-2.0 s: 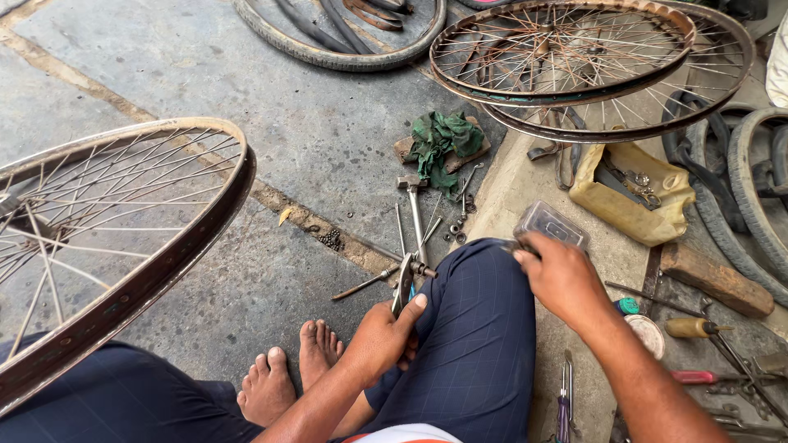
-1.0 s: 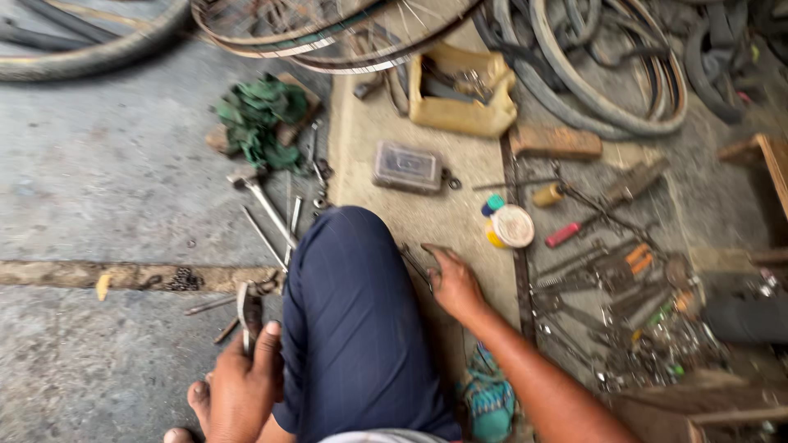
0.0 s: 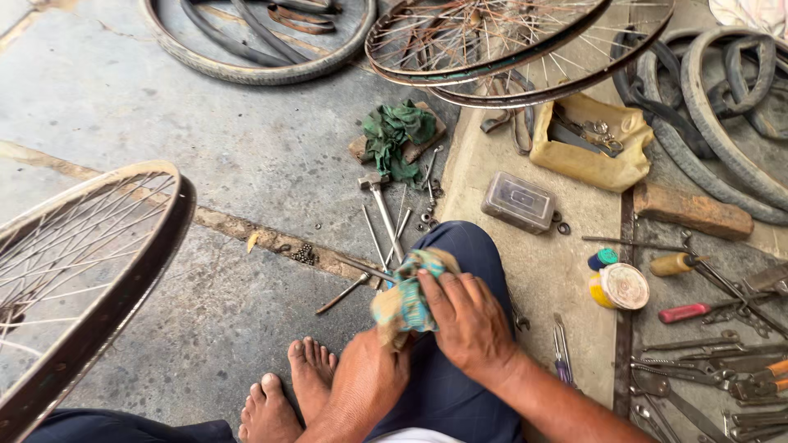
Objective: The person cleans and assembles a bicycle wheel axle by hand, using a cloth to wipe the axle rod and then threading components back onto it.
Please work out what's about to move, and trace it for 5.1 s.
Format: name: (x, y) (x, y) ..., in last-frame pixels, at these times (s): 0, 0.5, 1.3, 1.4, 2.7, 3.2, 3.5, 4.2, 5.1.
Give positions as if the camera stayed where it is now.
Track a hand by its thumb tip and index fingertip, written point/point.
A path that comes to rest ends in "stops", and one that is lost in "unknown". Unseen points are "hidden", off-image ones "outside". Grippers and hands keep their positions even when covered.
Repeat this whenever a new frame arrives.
metal pliers: (391, 298) (412, 303) (391, 295) (397, 287) hidden (400, 282) (423, 299) (482, 230) (497, 225)
threaded axle rod: (372, 271) (385, 265) (365, 255) (366, 252) hidden (388, 252) (422, 273) (488, 208) (499, 198)
teal and tan cloth: (410, 297) (431, 287) (411, 270) (420, 271) (382, 280) (537, 342) (548, 346) (569, 325) (586, 357)
open-ended steel wrench: (521, 322) (521, 322) (521, 322) (521, 322) (521, 322) (521, 322) (521, 322) (521, 322) (554, 251)
left hand: (403, 340)/(395, 335) (407, 321)/(395, 322) (397, 306)/(383, 308) (399, 303)/(386, 308) (375, 293)/(370, 309) (388, 288)/(414, 305) (411, 298)/(429, 332) (508, 250)/(490, 277) (517, 246)/(503, 271)
right hand: (437, 305)/(425, 265) (444, 273)/(433, 281) (427, 272)/(433, 270) (446, 251)/(438, 252) (408, 287)/(416, 266) (531, 349)/(540, 332) (535, 379)/(530, 357) (525, 363)/(522, 350) (555, 255)/(555, 244)

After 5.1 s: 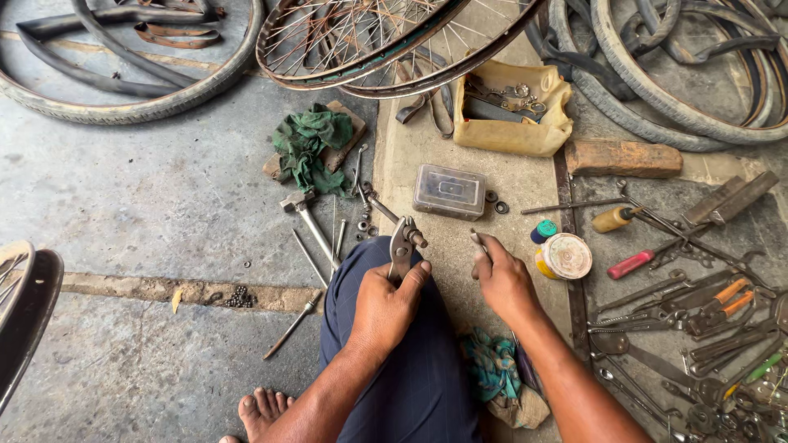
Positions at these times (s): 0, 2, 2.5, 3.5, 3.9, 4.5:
metal pliers: (401, 250) hidden (409, 248) (414, 248) stops
threaded axle rod: (396, 220) (440, 215) (402, 219) (401, 216) (413, 219) (415, 203)
open-ended steel wrench: (480, 246) hidden (459, 295) (442, 303) (471, 279) (449, 206)
left hand: (426, 267)/(418, 297) (404, 245)/(393, 275) (428, 265)/(428, 291) (433, 266)/(429, 291) (440, 272)/(436, 290) (437, 277)/(435, 276)
right hand: (478, 254)/(478, 240) (496, 246)/(468, 220) (447, 260)/(437, 256) (441, 258)/(429, 257) (453, 262)/(446, 254) (449, 272)/(449, 250)

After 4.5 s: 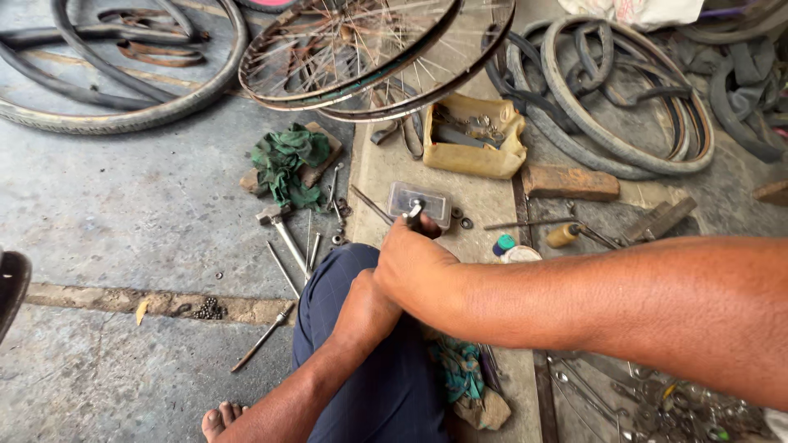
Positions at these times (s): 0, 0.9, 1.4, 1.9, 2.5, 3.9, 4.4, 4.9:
metal pliers: (387, 257) (382, 253) (384, 254) (388, 255) (385, 253) (394, 254) (362, 286) (245, 355)
threaded axle rod: (384, 214) (376, 222) (378, 223) (380, 222) (378, 221) (385, 221) (342, 247) (239, 335)
open-ended steel wrench: (414, 215) (424, 283) (426, 278) (415, 262) (422, 277) hidden (473, 324) (493, 352)
left hand: (403, 285)/(402, 285) (400, 273)/(402, 294) (399, 274)/(397, 293) (404, 276)/(398, 296) (400, 272)/(398, 296) (408, 268)/(398, 291) (365, 306)/(355, 315) (272, 369)/(271, 388)
right hand: (413, 276)/(414, 256) (407, 257)/(397, 258) (409, 254)/(399, 258) (409, 254)/(404, 261) (408, 257)/(399, 262) (462, 243)/(470, 243) (469, 361)/(464, 335) (467, 408)/(457, 389)

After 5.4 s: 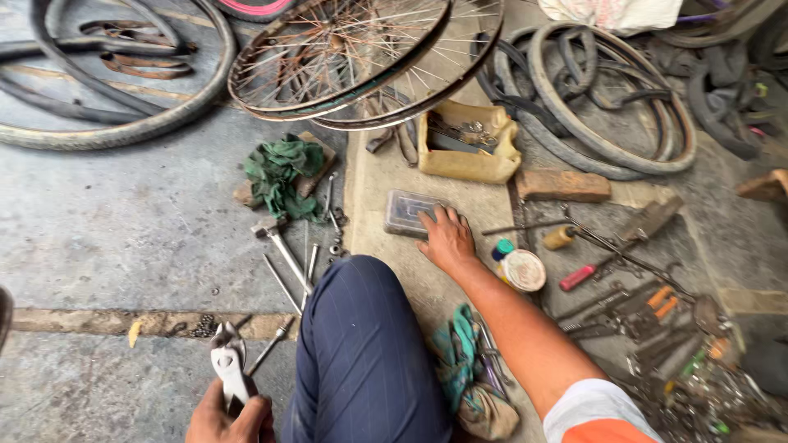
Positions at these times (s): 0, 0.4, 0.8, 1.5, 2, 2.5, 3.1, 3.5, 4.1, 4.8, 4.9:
metal pliers: (230, 369) (222, 386) (225, 387) (220, 372) (216, 369) (216, 365) (229, 364) (219, 359) (188, 370) stops
threaded axle rod: (233, 330) (228, 353) (234, 345) (240, 348) (241, 347) (240, 343) (257, 346) (252, 342) (233, 337) (241, 334) (243, 334)
clear plastic parts box: (416, 215) (411, 205) (404, 208) (410, 201) (413, 206) stops
left hand: (262, 398)/(250, 388) (262, 404)/(246, 397) (248, 394)/(268, 395) (221, 379)/(251, 377) (236, 379)/(245, 390) (213, 378)/(247, 385) (225, 371)/(258, 386) (224, 372)/(252, 385) (211, 383)/(220, 396) stops
right hand: (420, 247)/(421, 216) (397, 237)/(399, 223) (407, 239)/(403, 200) (435, 188)/(435, 178) (442, 209)/(437, 206) (437, 212)/(434, 204) (416, 203)/(420, 199) (419, 204)/(421, 195) (318, 327)/(315, 304) (315, 328)/(318, 316) (313, 322)/(315, 319)

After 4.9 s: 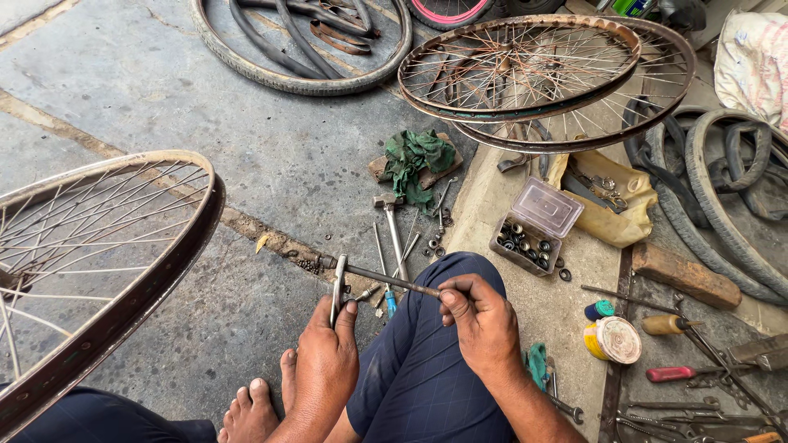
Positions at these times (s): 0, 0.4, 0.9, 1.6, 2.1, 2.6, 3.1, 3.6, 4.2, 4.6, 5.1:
metal pliers: (339, 288) (339, 286) (342, 286) (345, 288) (345, 291) (348, 293) stops
threaded axle rod: (382, 277) (379, 276) (386, 278) (387, 281) (387, 285) (389, 289) (391, 295) stops
small black cone nut: (446, 295) (441, 297) (444, 298) (446, 305) (445, 308) (443, 316) (444, 322) (441, 321) stops
left hand: (349, 305)/(347, 315) (348, 306)/(348, 318) (353, 305)/(349, 319) (355, 308)/(353, 320) (354, 309)/(351, 322) (356, 311)/(354, 319) (359, 315)/(356, 322) stops
right hand: (445, 291)/(443, 291) (436, 305)/(444, 295) (437, 307)/(448, 292) (453, 297)/(443, 286) (449, 306)/(446, 278) (450, 292)/(443, 276) (451, 301)/(438, 287) (444, 313)/(441, 287) (443, 313)/(440, 288) (448, 299)/(440, 281) (443, 316)/(435, 293)

